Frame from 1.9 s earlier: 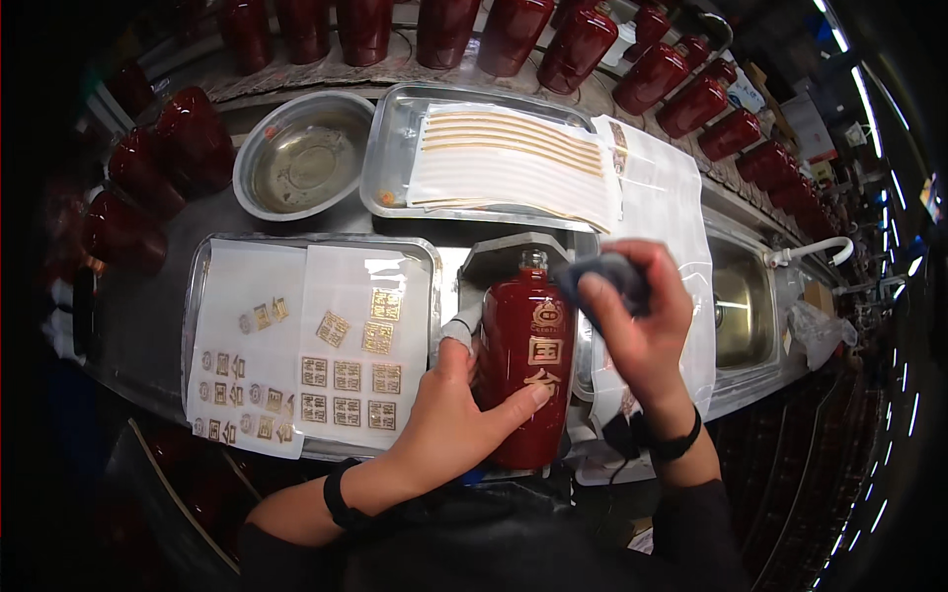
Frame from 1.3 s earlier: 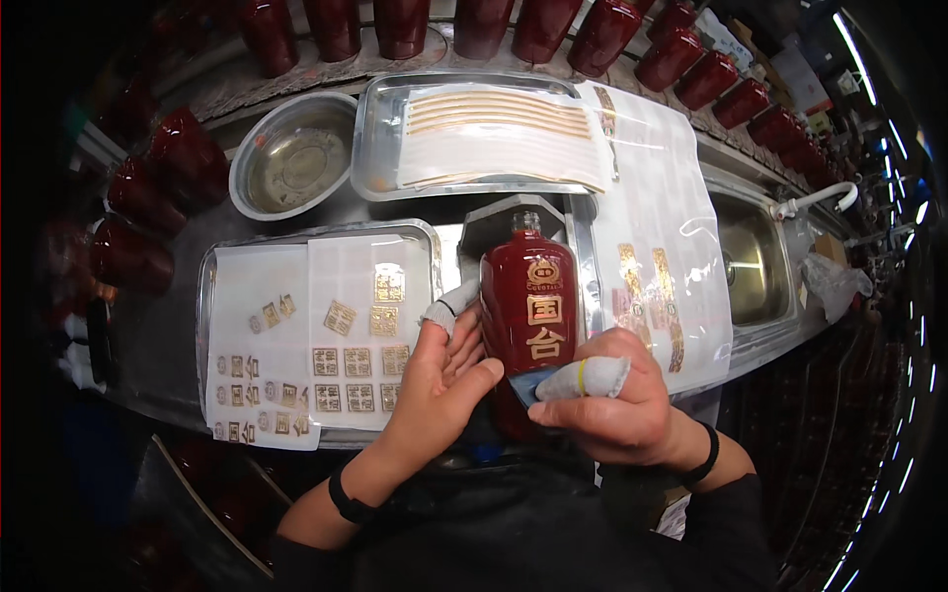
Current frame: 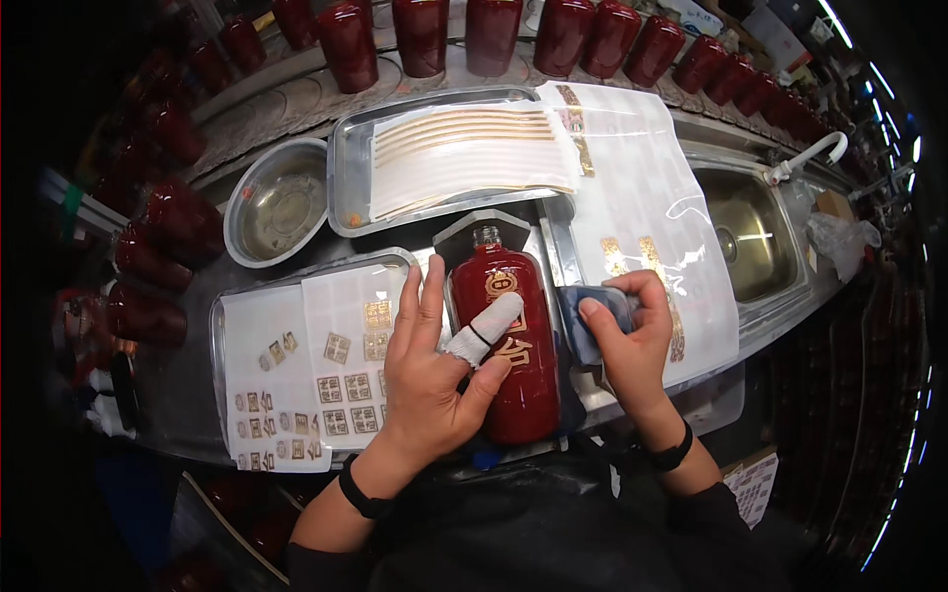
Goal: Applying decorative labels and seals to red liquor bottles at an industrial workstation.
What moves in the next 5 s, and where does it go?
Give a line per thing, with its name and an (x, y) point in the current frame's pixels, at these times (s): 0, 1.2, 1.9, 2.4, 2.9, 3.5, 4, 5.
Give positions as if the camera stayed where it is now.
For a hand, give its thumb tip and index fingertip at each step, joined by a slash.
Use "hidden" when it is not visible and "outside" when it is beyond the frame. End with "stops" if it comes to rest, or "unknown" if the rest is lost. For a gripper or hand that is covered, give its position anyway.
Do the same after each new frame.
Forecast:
blue-gray scraper: (595, 320) (579, 334) (538, 251) (559, 385) (606, 204) (594, 188) (645, 226) (805, 292)
gold band decal with green seal: (576, 130) (576, 130) (576, 130) (576, 130) (576, 130) (578, 123) (604, 165) (626, 540)
left hand: (504, 358)/(507, 305) (504, 374)/(508, 331) (433, 321)/(441, 319) (453, 357)/(440, 309) (443, 350)/(429, 308) (433, 348)/(421, 310) (436, 352)/(422, 311) (548, 378)/(549, 263)
right hand: (580, 313)/(602, 296) (571, 324)/(590, 305) (543, 268)/(537, 244) (571, 383)/(574, 366) (598, 174)/(614, 177) (586, 163)/(595, 171) (632, 203)/(641, 203) (755, 335)/(749, 313)

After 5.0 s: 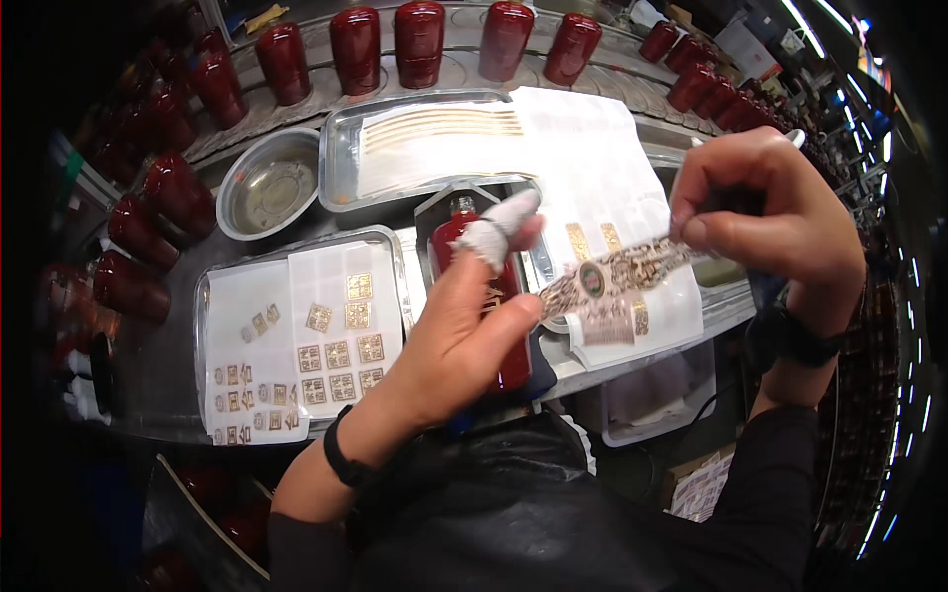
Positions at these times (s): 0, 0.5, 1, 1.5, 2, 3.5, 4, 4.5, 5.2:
blue-gray scraper: (736, 203) (639, 393) (612, 352) (597, 345) hidden hidden hidden hidden hidden
gold band decal with green seal: (610, 277) (493, 369) (496, 328) stops
left hand: (526, 304)/(525, 208) (421, 381)/(418, 335) (427, 344)/(412, 298) (438, 334)/(421, 285) (485, 366)/(429, 281) (485, 322)/(445, 278) (480, 317)/(446, 272) (490, 317)/(454, 273) (495, 316)/(461, 276)
right hand: (699, 238)/(693, 229) (598, 359)/(592, 355) (576, 314)/(571, 315) (565, 305)/(559, 298) (521, 349)/(535, 293) (519, 322)/(524, 289) (512, 321)/(522, 293) (506, 323)/(521, 294) (519, 312)/(522, 288)

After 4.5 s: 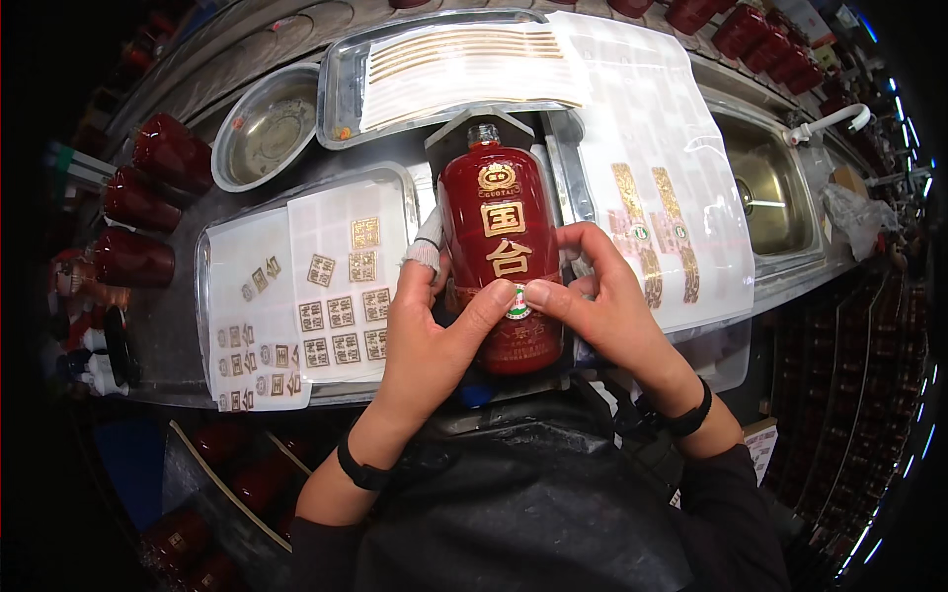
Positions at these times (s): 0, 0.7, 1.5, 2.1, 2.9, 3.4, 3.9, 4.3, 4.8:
blue-gray scraper: hidden hidden hidden hidden (555, 323) (562, 316) (535, 365) (487, 363) (568, 346)
left hand: (507, 285)/(467, 224) (514, 283)/(474, 228) (491, 318)/(437, 233) (497, 344)/(446, 242) (527, 342)/(449, 249) (523, 340)/(453, 251) (440, 317)/(395, 254) (446, 328)/(402, 262) (483, 330)/(440, 248)
right hand: (529, 290)/(550, 251) (546, 277)/(551, 243) (550, 306)/(564, 258) (551, 334)/(567, 281) (542, 329)/(546, 296) (556, 296)/(560, 265) (554, 407)/(552, 392) (503, 415)/(484, 407) (563, 334)/(585, 314)

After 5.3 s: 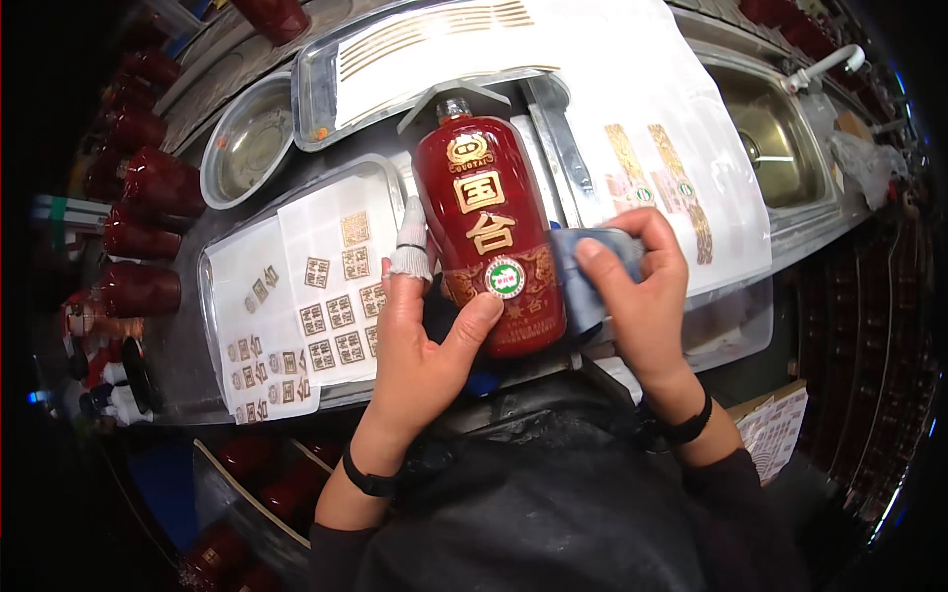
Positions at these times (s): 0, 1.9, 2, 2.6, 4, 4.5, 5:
red liquor bottle with gold lettering: (487, 231) (488, 229) (488, 229) (484, 230) (485, 230) (470, 230) (459, 235)
blue-gray scraper: (595, 272) (594, 330) (586, 329) (614, 281) (525, 328) (554, 294) (589, 250)
left hand: (493, 298)/(437, 216) (475, 280)/(424, 219) (481, 281)/(429, 218) (474, 286)/(426, 214) (458, 268)/(439, 211) (479, 291)/(429, 213) (495, 310)/(428, 223)
right hand: (583, 244)/(601, 237) (570, 261)/(591, 280) (554, 267)/(580, 275) (609, 225)/(610, 231) (518, 348)/(493, 334) (535, 306)/(545, 270) (574, 247)/(585, 221)

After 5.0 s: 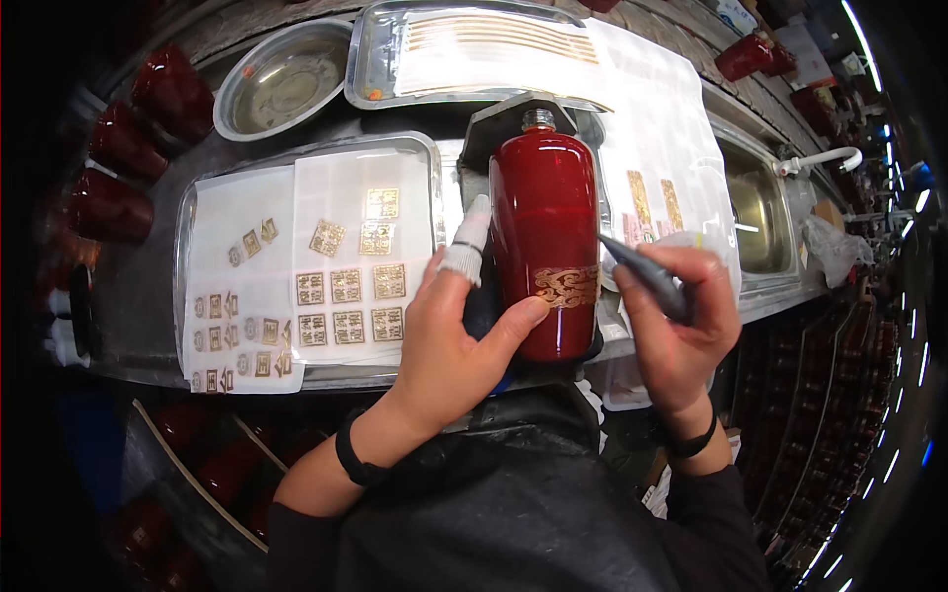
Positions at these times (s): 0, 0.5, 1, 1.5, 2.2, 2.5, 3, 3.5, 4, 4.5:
red liquor bottle with gold lettering: (545, 237) (551, 240) (554, 245) (557, 236) (568, 238) (566, 242) (568, 232) (626, 256) (615, 257) (625, 261)
blue-gray scraper: (646, 277) (583, 327) (588, 237) (609, 324) (614, 325) (588, 376) (595, 339) (570, 362) (596, 350) (593, 354)
gold band decal with green seal: (564, 286) (569, 285) (560, 288) (579, 282) (578, 284) (570, 291) (567, 285) (638, 304) (632, 300) (643, 306)
left hand: (546, 312)/(495, 217) (546, 365)/(533, 272) (525, 358)/(485, 254) (532, 369)/(544, 269) (553, 336)/(551, 229) (544, 347)/(524, 229) (533, 343)/(527, 250) (562, 343)/(591, 230) (557, 338)/(587, 226) (565, 338)/(602, 230)
right hand: (632, 272)/(650, 253) (573, 339)/(583, 320) (583, 256)/(582, 232) (602, 336)/(607, 321) (601, 334)/(619, 322) (579, 374)/(591, 362) (599, 354)/(615, 337) (574, 383)/(586, 363) (582, 356)/(601, 332) (575, 361)/(596, 338)

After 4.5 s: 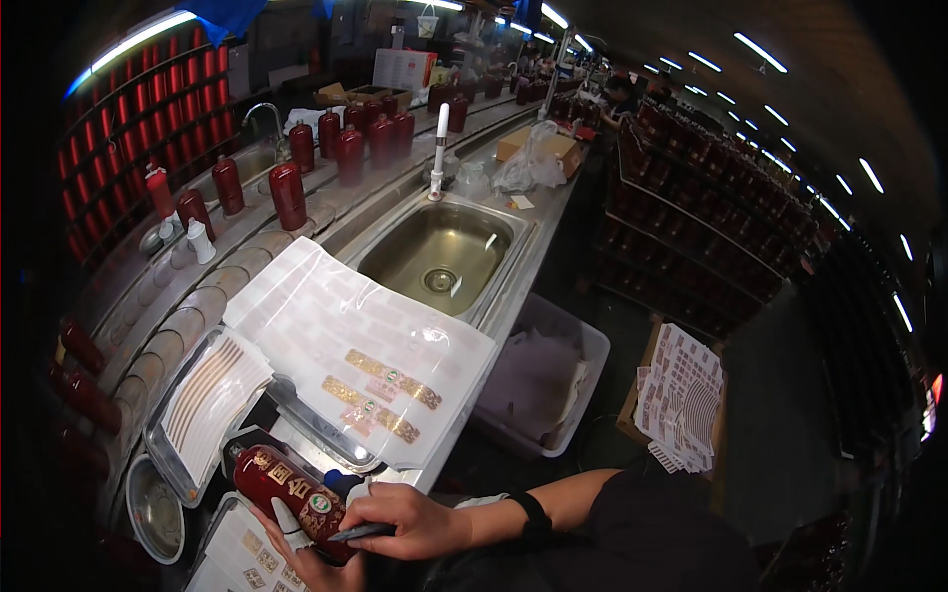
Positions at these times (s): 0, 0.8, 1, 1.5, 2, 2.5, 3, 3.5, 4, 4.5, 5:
blue-gray scraper: (361, 531) (360, 535) (361, 533) (356, 530) (381, 494) (363, 490) (401, 502) (379, 520) (386, 516) stops
right hand: (360, 542)/(348, 526) (360, 546)/(346, 531) (359, 547)/(347, 530) (354, 542)/(334, 516) (370, 497)/(363, 476) (351, 485)/(347, 468) (359, 479)/(354, 476) (327, 508)/(337, 478) (335, 505)/(337, 478) stops

